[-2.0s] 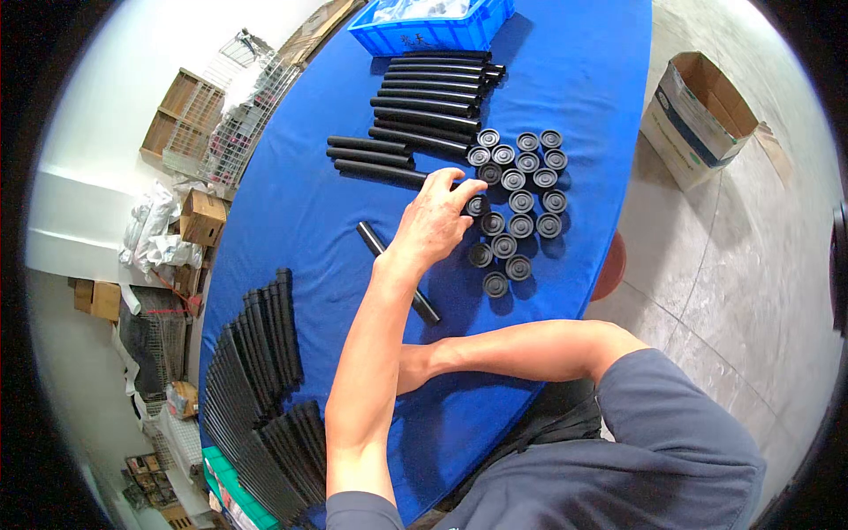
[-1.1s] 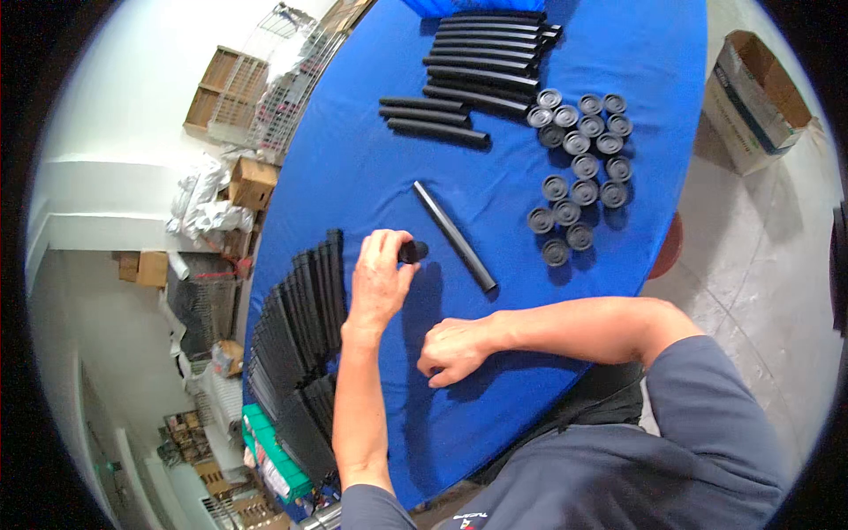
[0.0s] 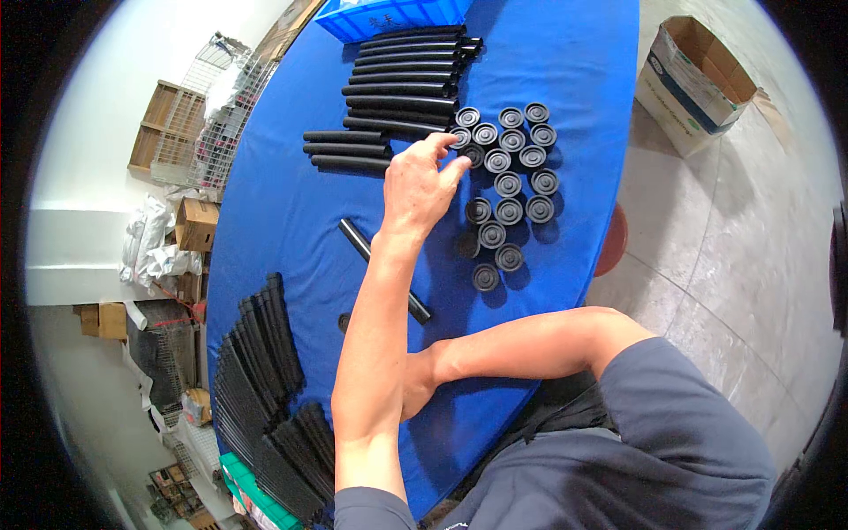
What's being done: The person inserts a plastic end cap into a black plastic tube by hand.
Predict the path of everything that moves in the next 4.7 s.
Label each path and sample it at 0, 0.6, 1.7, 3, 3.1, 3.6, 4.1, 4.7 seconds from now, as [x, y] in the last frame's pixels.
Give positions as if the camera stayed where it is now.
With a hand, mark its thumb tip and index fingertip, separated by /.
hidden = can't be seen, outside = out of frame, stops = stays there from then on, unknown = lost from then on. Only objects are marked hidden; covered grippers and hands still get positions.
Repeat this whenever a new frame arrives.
black plastic end cap: [472, 156] [458, 171] [378, 314] [387, 315] stops
black plastic tube: [384, 272] [384, 272] [384, 272] [384, 272] [384, 272] [324, 287] [389, 433] [398, 439]
left hand: [464, 162]/[450, 139] [466, 190]/[458, 152] [389, 318]/[375, 291] [372, 277]/[337, 265] [387, 253]/[339, 234] [310, 266]/[305, 249] [368, 449]/[367, 440] [411, 451]/[391, 441]
right hand: [389, 422]/[368, 417] [384, 426]/[367, 420] [413, 418]/[413, 400] [413, 420]/[413, 400] [414, 418]/[411, 399] [403, 415]/[399, 402] [402, 449]/[359, 435] [411, 443]/[384, 440]

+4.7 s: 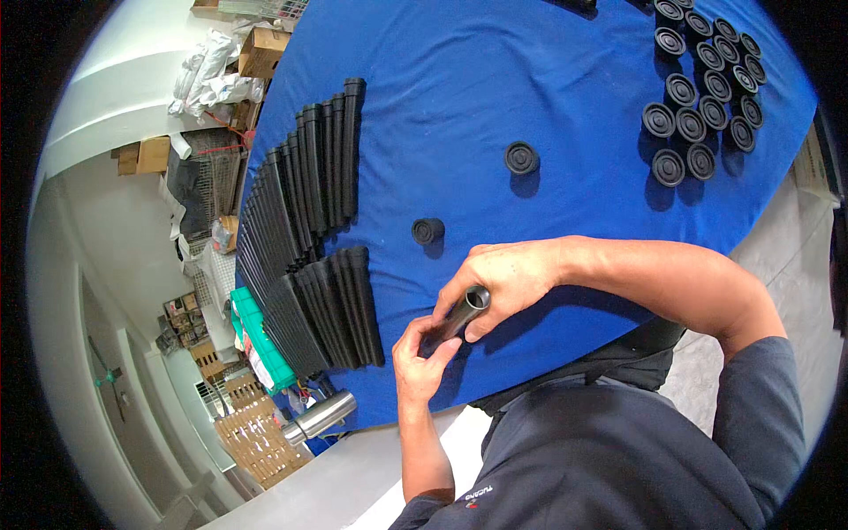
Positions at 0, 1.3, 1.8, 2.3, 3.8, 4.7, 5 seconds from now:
black plastic tube: [452, 322] [455, 321] [409, 326] [447, 307] [452, 336] stops
left hand: [458, 340]/[438, 320] [435, 324]/[442, 312] [409, 337]/[407, 315] [465, 320]/[438, 308] [449, 346]/[456, 323] [440, 338]/[455, 325] [426, 329]/[426, 318]
right hand: [475, 338]/[440, 322] [474, 334]/[445, 322] [478, 342]/[444, 299] [486, 304]/[465, 290] [481, 344]/[440, 339] [479, 338]/[443, 335] [477, 336]/[449, 322]

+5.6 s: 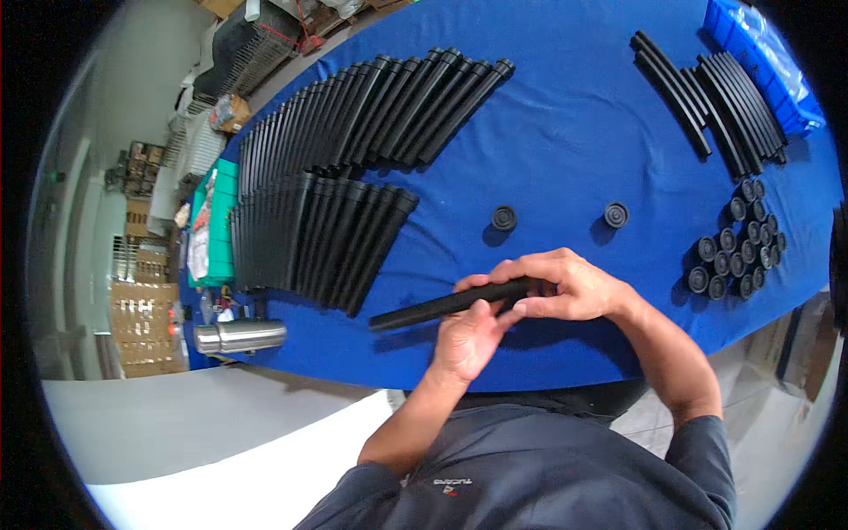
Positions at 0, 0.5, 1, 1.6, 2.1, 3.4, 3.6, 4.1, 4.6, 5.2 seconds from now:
black plastic end cap: [504, 219] [514, 212] [523, 263] [523, 257] [525, 254] [554, 253] [536, 253] [536, 244] [540, 239] [546, 238]
black plastic tube: [453, 303] [419, 298] [423, 285] [423, 266] [433, 272] [492, 266] [487, 266] [487, 262] [457, 238] [465, 230]
left hand: [478, 303]/[483, 272] [465, 291]/[454, 267] [472, 280]/[462, 256] [475, 268]/[468, 246] [478, 265]/[474, 245] [470, 282]/[469, 258] [456, 285]/[455, 260] [463, 302]/[463, 299] [444, 255]/[445, 220] [471, 236]/[466, 212]
right hand: [525, 309]/[503, 284] [520, 234]/[500, 203] [519, 279]/[510, 249] [519, 275]/[512, 243] [522, 271]/[517, 240] [535, 270]/[535, 245] [520, 271]/[518, 247] [520, 259]/[520, 236] [518, 248]/[520, 237] [530, 252]/[533, 226]

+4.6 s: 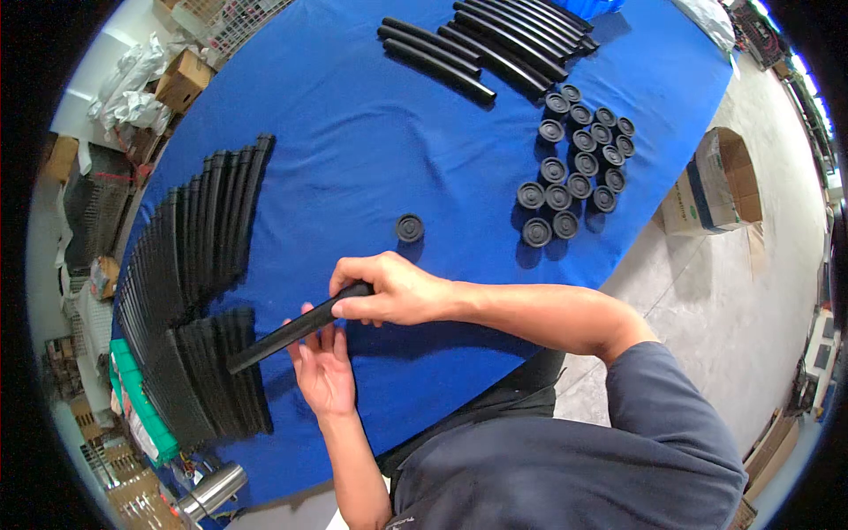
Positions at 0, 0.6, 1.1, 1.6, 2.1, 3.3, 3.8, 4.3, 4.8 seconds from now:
black plastic end cap: [358, 291] [366, 285] [375, 286] hidden hidden [376, 300] [381, 294] [360, 308] [360, 306]
left hand: [296, 349]/[284, 314] [304, 322]/[291, 301] [312, 324]/[301, 307] [300, 333]/[291, 316] [295, 331]/[289, 313] [312, 335]/[311, 314] [313, 337]/[305, 318] [298, 342]/[292, 319] [299, 342]/[295, 321]
right hand: [342, 312]/[343, 298] [359, 306]/[350, 279] [367, 308]/[355, 283] [357, 322]/[346, 298] [358, 320]/[345, 297] [371, 323]/[359, 300] [371, 319]/[364, 294] [354, 328]/[344, 302] [355, 327]/[347, 304]

